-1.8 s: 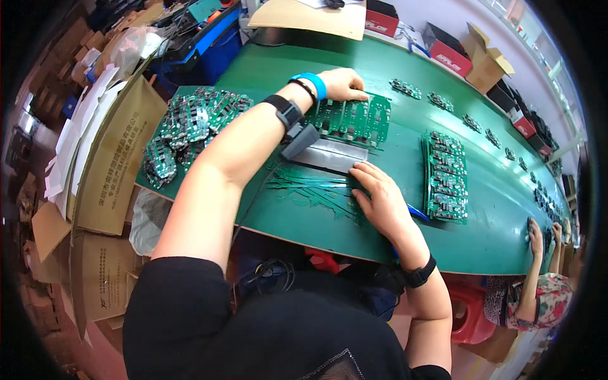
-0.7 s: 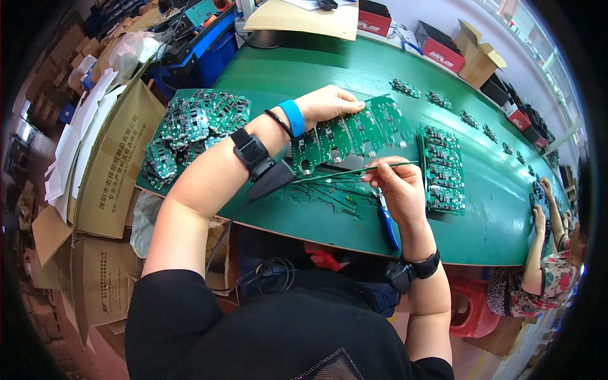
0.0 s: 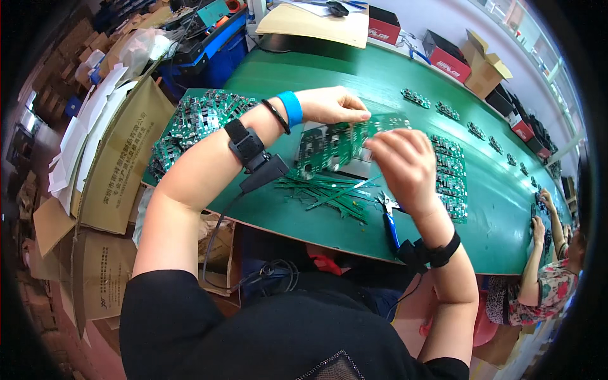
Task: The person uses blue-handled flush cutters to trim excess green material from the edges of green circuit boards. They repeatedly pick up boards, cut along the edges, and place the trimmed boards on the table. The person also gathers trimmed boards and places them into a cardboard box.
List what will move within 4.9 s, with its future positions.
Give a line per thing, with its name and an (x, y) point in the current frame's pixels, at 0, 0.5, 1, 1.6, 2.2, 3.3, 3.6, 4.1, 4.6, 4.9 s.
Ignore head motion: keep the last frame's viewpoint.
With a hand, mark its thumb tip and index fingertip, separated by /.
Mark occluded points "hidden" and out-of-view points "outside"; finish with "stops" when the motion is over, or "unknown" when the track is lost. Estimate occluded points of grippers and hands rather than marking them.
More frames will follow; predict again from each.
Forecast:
green circuit board panel: (344, 145) (338, 127) (334, 126) (337, 122) hidden hidden hidden hidden hidden hidden
small green circuit board: hidden hidden hidden hidden (336, 66) (390, 83) stops
small green circuit board: hidden hidden hidden hidden (315, 83) (320, 73) (342, 71) stops
small green circuit board: hidden hidden hidden hidden (359, 116) (369, 165) (378, 151) (288, 59) (299, 66) (299, 66)
small green circuit board: hidden hidden hidden hidden (370, 140) (388, 181) (392, 167) (387, 165) (380, 146) (335, 67)
left hand: (369, 117)/(364, 122) (327, 120)/(329, 113) (330, 116)/(329, 109) (336, 104)/(331, 99) (330, 55)/(326, 57) (305, 48)/(299, 60) (370, 93)/(374, 103) (281, 58)/(274, 50) (371, 126)/(375, 119) (328, 72)/(330, 58)
right hand: (379, 156)/(373, 143) (359, 121)/(362, 114) (360, 119)/(363, 112) (358, 106)/(364, 106) (364, 112)/(370, 108) (361, 158)/(360, 156) (375, 146)/(374, 145) (375, 140)/(373, 146) (381, 142)/(385, 132) (370, 144)/(378, 132)

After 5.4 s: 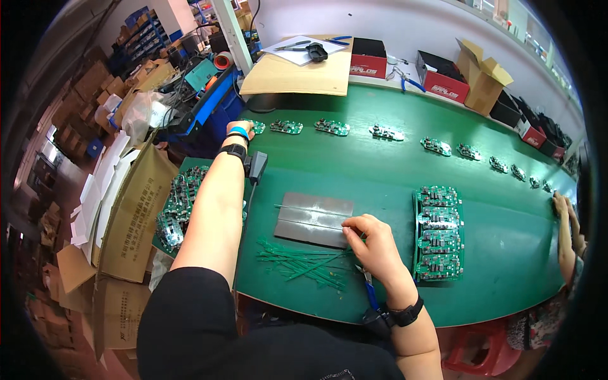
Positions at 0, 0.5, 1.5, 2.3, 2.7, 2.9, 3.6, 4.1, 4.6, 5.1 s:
blue-handled flush cutters: (369, 284) (369, 284) (369, 284) (369, 284) (372, 275) (379, 276) (326, 246) stops
green circuit board panel: (441, 233) (441, 233) (441, 221) (332, 246) (286, 244) (289, 245) (289, 263) stops
small green circuit board: (253, 126) (246, 147) stops
thin green edge strip: (315, 211) (327, 212) (338, 250) hidden hidden hidden hidden hidden hidden hidden
left hand: (251, 124)/(248, 123) (310, 213)/(310, 202) (314, 263)/(312, 258) (326, 227)/(341, 212) (266, 215)/(296, 213) (266, 212)/(304, 207) (281, 239)/(310, 233) stops
right hand: (348, 229)/(347, 225) (360, 217)/(359, 214) (431, 241)/(454, 210) (392, 270)/(405, 240) (373, 304)/(405, 267) (387, 297)/(405, 270) (357, 263)/(346, 225) (351, 258)/(341, 223) (354, 259)/(343, 225) (357, 254)/(343, 225)

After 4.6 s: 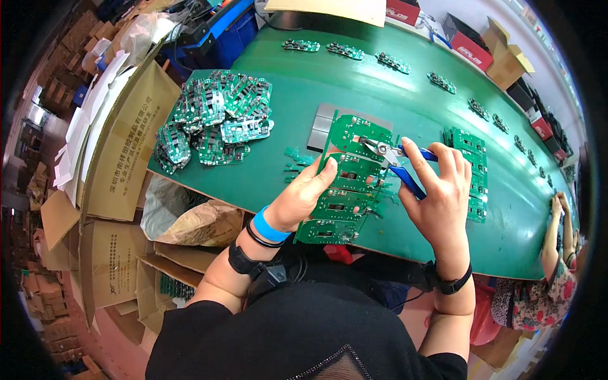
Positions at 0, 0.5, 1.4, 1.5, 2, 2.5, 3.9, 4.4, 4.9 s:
blue-handled flush cutters: (396, 160) (396, 158) (396, 176) (412, 173) (380, 173) (378, 171) (388, 166) (409, 170) (368, 189)
green circuit board panel: (346, 179) (346, 179) (325, 173) (332, 167) (342, 165) (342, 164) (320, 170) (327, 156) (334, 152)
left hand: (333, 154)/(358, 147) (332, 155)/(357, 148) (288, 136)/(341, 133) (296, 132)/(352, 141) (308, 131)/(352, 138) (309, 132)/(350, 135) (284, 132)/(334, 129) (281, 119)/(336, 120) (294, 115)/(343, 119)
right hand: (407, 185)/(407, 143) (410, 180)/(408, 142) (405, 198)/(409, 162) (418, 196)/(427, 160) (395, 197)/(392, 156) (395, 196)/(391, 155) (399, 189)/(401, 156) (412, 192)/(423, 158) (379, 212)/(378, 171)

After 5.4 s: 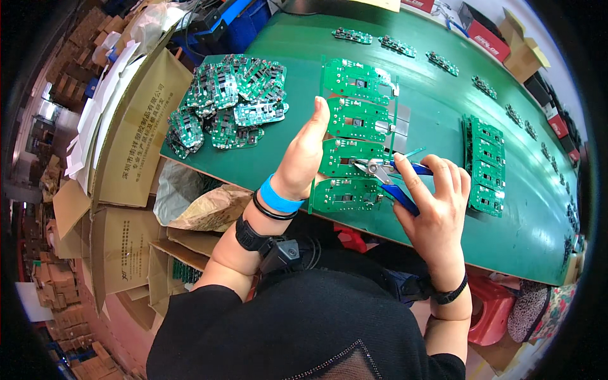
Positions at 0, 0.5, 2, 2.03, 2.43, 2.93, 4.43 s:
blue-handled flush cutters: (389, 176) (400, 167) (379, 188) (379, 188) (379, 186) (377, 185) (401, 159)
green circuit board panel: (354, 136) (351, 139) (346, 118) (346, 119) (345, 117) (344, 115) (336, 152)
left hand: (315, 96)/(363, 103) (309, 98)/(358, 108) (309, 78)/(361, 88) (308, 77)/(360, 88) (306, 74)/(360, 85) (304, 73)/(358, 83) (300, 110)/(352, 109)
right hand: (402, 201)/(399, 159) (410, 193)/(411, 151) (396, 212)/(389, 167) (396, 212)/(389, 167) (395, 210)/(390, 165) (393, 209)/(387, 163) (409, 183)/(418, 146)

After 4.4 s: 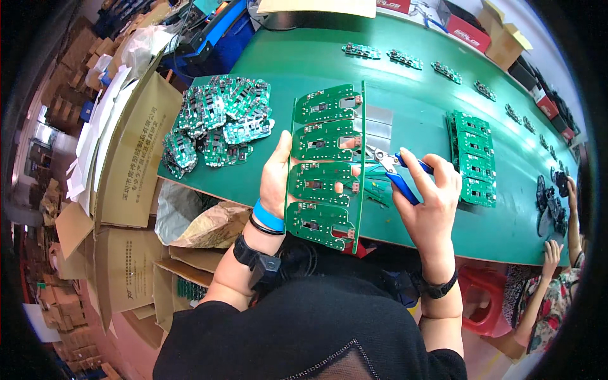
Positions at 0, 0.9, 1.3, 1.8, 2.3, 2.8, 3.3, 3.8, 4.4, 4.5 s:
blue-handled flush cutters: (392, 167) (385, 193) stops
green circuit board panel: (326, 166) (349, 192) (353, 90) (364, 101) (372, 104) (360, 90) (354, 110) (347, 117) (335, 97) (336, 99)
thin green edge strip: hidden hidden hidden hidden hidden (361, 116) (363, 163) (338, 170) hidden hidden
left hand: (287, 128)/(339, 122) (309, 137)/(368, 151) (351, 87)/(362, 64) (365, 94)/(377, 81) (369, 97)/(382, 86) (375, 84)/(369, 70) (374, 82)/(366, 90) (365, 87)/(365, 90) (328, 93)/(334, 88) (332, 92)/(337, 87)
right hand: (402, 191)/(407, 153) (394, 187)/(393, 180) (380, 182)/(383, 180) (375, 174)/(378, 175) (387, 166)/(379, 150) (387, 159)/(385, 145) (406, 151)/(404, 150) (375, 133)/(365, 114) (358, 93)/(360, 87) (359, 93)/(362, 87)

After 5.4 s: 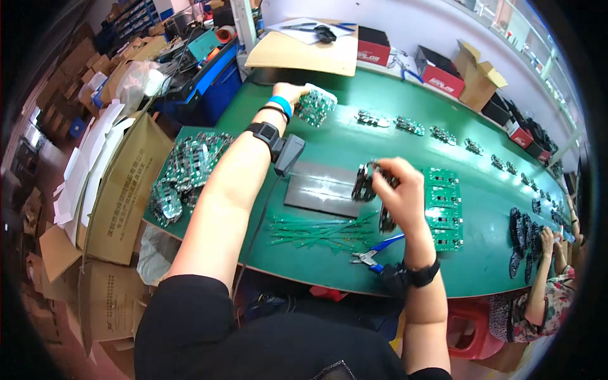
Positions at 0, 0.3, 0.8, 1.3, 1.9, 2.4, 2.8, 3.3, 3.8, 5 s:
small green circuit board: (321, 103) (335, 108) stops
small green circuit board: (310, 112) (323, 119) (284, 103) stops
pair of small green circuit boards: (373, 193) (377, 209) (379, 216) (379, 204) (243, 149) (193, 143) (198, 143) (206, 139) hidden hidden
thin green edge strip: (322, 178) (322, 178) (322, 178) (322, 178) (322, 178) (341, 204) (332, 219) hidden hidden hidden
left hand: (314, 88)/(309, 91) (318, 94)/(309, 96) (265, 82)/(268, 92) (383, 190)/(386, 164) (252, 166)/(245, 136) (196, 150)/(186, 130) (207, 150)/(182, 132) (222, 150)/(181, 129) (227, 156)/(180, 126) (218, 144)/(188, 126)
right hand: (378, 175)/(381, 166) (382, 191)/(384, 183) (381, 198)/(383, 190) (389, 185)/(389, 179) (376, 191)/(375, 177) (378, 197)/(377, 193) (368, 211)/(364, 200) (272, 190)/(272, 158) (239, 161)/(253, 133) (219, 153)/(233, 124)

